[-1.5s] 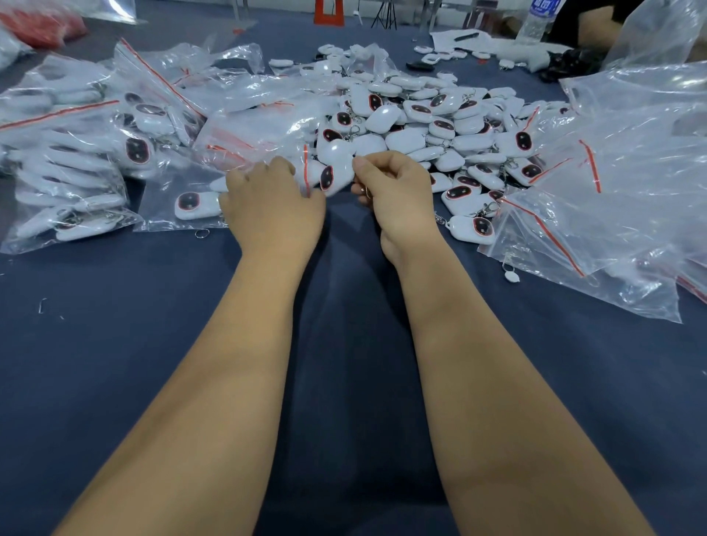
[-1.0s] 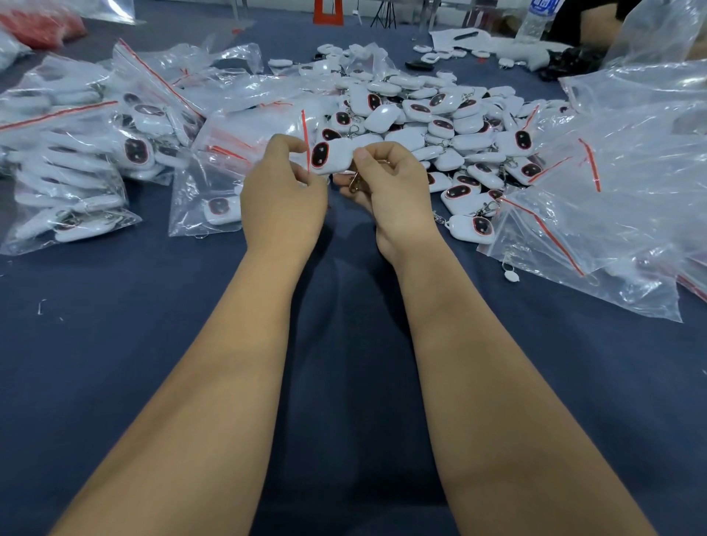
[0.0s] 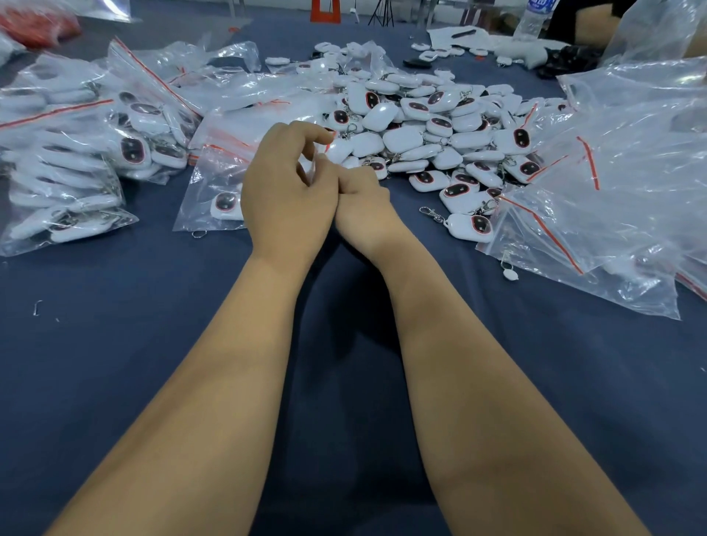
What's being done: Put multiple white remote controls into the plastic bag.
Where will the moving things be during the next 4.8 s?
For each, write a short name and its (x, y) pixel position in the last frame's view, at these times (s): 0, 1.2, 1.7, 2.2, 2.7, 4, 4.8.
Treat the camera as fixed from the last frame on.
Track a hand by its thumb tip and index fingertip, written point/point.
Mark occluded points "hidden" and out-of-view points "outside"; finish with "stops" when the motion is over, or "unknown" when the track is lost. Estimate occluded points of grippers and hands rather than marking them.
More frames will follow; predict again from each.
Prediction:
clear zip bag with red seal: (236, 186) (225, 189) stops
white keychain remote: (461, 197) (377, 190) (335, 179) (342, 179) (341, 179) (345, 180) (354, 158)
left hand: (315, 160)/(330, 136) (321, 172)/(339, 163) (320, 178)/(341, 176) (338, 182)/(352, 173) (330, 172)/(335, 165) (344, 173)/(350, 172) (302, 204)/(288, 173)
right hand: (325, 192)/(307, 204) (373, 192)/(373, 179) (338, 186)/(337, 158) (349, 199)/(338, 169) (343, 190)/(342, 168) (353, 190)/(338, 169) (351, 169)/(351, 144)

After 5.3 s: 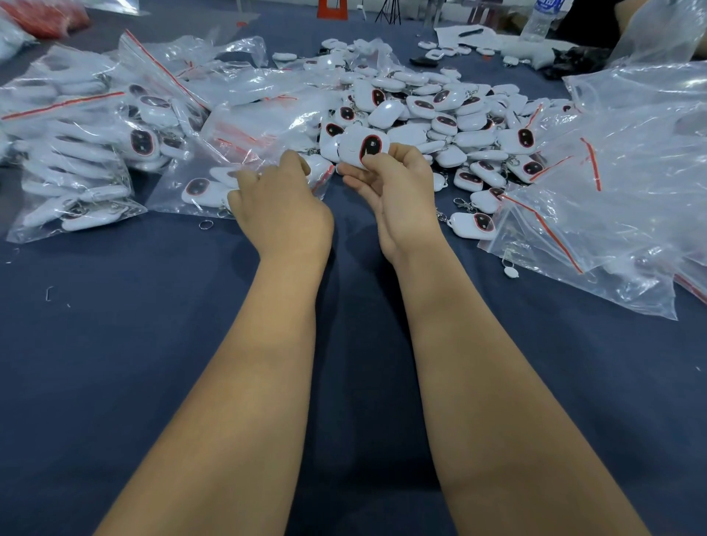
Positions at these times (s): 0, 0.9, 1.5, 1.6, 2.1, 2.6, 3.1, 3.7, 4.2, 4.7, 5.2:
clear zip bag with red seal: (230, 182) (272, 182) (269, 185) (265, 184) (219, 191) stops
white keychain remote: hidden (415, 160) (401, 170) (399, 171) (389, 178) (364, 165) (347, 167) (348, 170) stops
left hand: (293, 193)/(296, 165) (248, 134)/(240, 104) (359, 204)/(373, 177) (356, 203)/(363, 181) (336, 188)/(359, 161) (323, 169)/(340, 157) (337, 174)/(340, 162) (341, 176)/(351, 153) (343, 181)/(357, 158) stops
right hand: (365, 162)/(373, 148) (348, 160)/(331, 195) (393, 194)/(412, 157) (396, 194)/(411, 163) (389, 191)/(400, 165) (361, 163)/(358, 151) (339, 185)/(337, 170) (345, 192)/(334, 178) (353, 172)/(343, 176) (354, 176)/(342, 177) (356, 180)/(344, 186)

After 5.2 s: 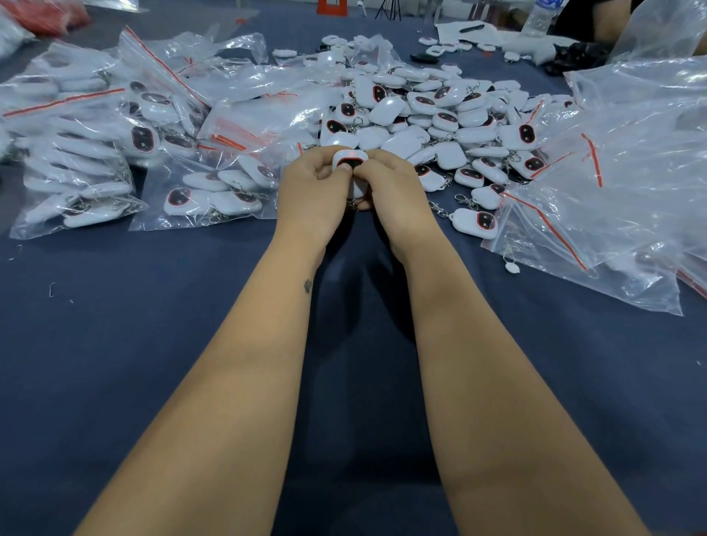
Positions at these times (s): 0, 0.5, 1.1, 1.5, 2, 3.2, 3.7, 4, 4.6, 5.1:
clear zip bag with red seal: (220, 188) (223, 187) (242, 192) (243, 193) (247, 193) (235, 196) stops
white keychain remote: (350, 171) (371, 151) (370, 155) (356, 157) hidden hidden hidden hidden hidden hidden
white keychain remote: (430, 179) (430, 179) (430, 179) (430, 179) (430, 179) hidden (380, 185) (377, 168) (355, 166) (350, 170)
left hand: (342, 172)/(354, 154) (324, 195)/(321, 178) (325, 179)/(323, 149) (326, 156)/(326, 130) (336, 159)/(346, 134) (317, 196)/(329, 178) (322, 193)/(336, 180) (318, 182)/(338, 169) (340, 177)/(346, 198) (339, 166)/(350, 182)
right hand: (357, 176)/(345, 182) (376, 154)/(375, 153) (356, 159)/(364, 150) (343, 169)/(347, 165) (341, 174)/(331, 170) (399, 185)/(387, 161) (379, 181)/(392, 175) (368, 169)/(385, 171) (349, 178)/(357, 156) (355, 171)/(346, 157)

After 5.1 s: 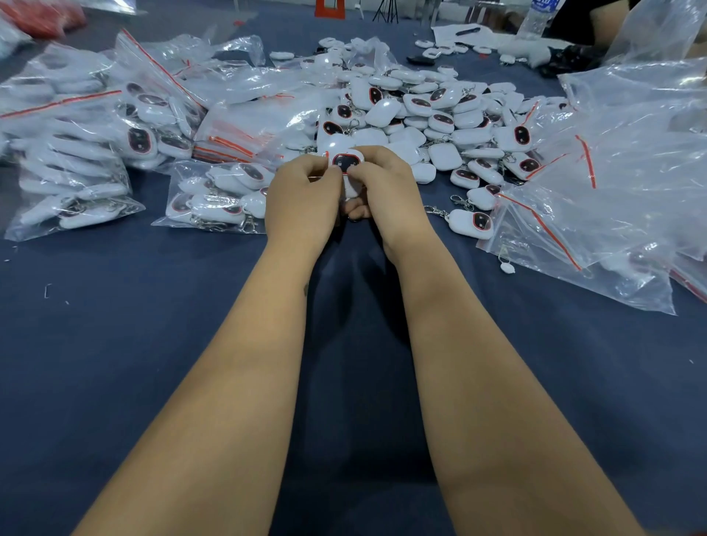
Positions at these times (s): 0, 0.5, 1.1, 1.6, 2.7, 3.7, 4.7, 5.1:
clear zip bag with red seal: (232, 196) (232, 196) (232, 196) (232, 196) (235, 198) (241, 197) (213, 191) (213, 191)
white keychain remote: (346, 171) (345, 171) (344, 172) (346, 169) (348, 144) hidden hidden hidden
white keychain remote: (471, 223) (471, 223) (471, 223) (471, 223) (471, 223) (471, 223) (388, 185) (352, 165)
left hand: (335, 167)/(346, 183) (337, 171)/(342, 183) (335, 162)/(337, 175) (333, 162)/(337, 162) (323, 162)/(319, 142) (327, 183)/(340, 161) (307, 169)/(303, 112) (337, 160)/(331, 136)
right hand: (351, 173)/(342, 158) (352, 175)/(340, 164) (349, 173)/(337, 160) (350, 170)/(342, 160) (351, 148)/(348, 143) (390, 184)/(392, 167) (376, 184)/(391, 192) (343, 175)/(353, 153)

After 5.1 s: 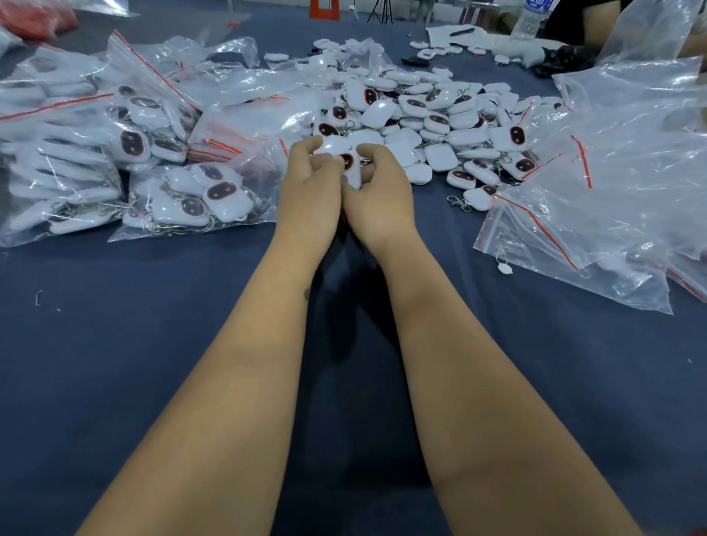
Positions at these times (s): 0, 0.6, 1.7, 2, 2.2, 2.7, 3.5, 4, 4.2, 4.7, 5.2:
white keychain remote: (348, 167) (341, 164) (342, 171) (341, 170) (341, 170) (346, 169) (354, 165) (353, 169) (347, 149) (337, 132) (323, 150)
left hand: (332, 161)/(327, 137) (332, 169)/(340, 143) (332, 169)/(349, 146) (335, 170)/(348, 145) (336, 169)/(348, 146) (339, 167)/(352, 146) (348, 168)/(362, 142) (306, 202)/(307, 166) (299, 196)/(292, 163) (300, 179)/(296, 151) (287, 167)/(299, 139)
right hand: (339, 176)/(349, 154) (335, 179)/(340, 155) (347, 170)/(339, 157) (345, 169)/(337, 157) (343, 169)/(337, 159) (347, 170)/(344, 162) (359, 169)/(347, 156) (352, 164)/(353, 158) (352, 152)/(356, 139) (340, 132)/(345, 128) (325, 148)/(330, 158)

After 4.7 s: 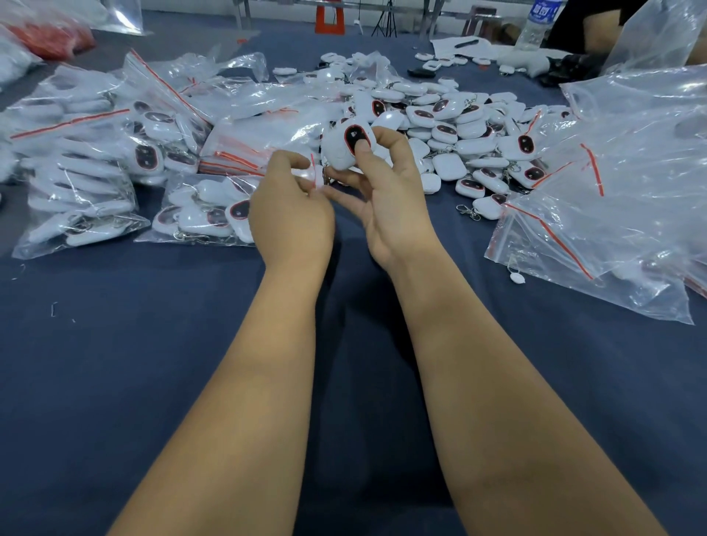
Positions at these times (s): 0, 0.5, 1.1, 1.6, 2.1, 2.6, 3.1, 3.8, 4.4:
white keychain remote: (348, 144) (332, 162) (317, 174) hidden hidden hidden hidden hidden hidden
white keychain remote: (428, 183) (428, 183) (428, 183) (428, 183) (409, 182) (398, 174) (371, 172) (362, 171) (366, 184)
left hand: (310, 190)/(307, 163) (297, 178)/(310, 151) (308, 171)/(325, 153) (311, 165)/(306, 150) (323, 155)/(318, 117) (350, 189)/(365, 173) (359, 189)/(369, 173) (359, 186)/(353, 186) (348, 171)/(368, 154)
right hand: (350, 143)/(355, 140) (335, 160)/(339, 169) (318, 177)/(316, 183) (316, 182)/(305, 171) (413, 199)/(414, 171) (415, 164)/(400, 179) (386, 141)/(373, 156) (358, 167)/(359, 179) (362, 180)/(348, 177)

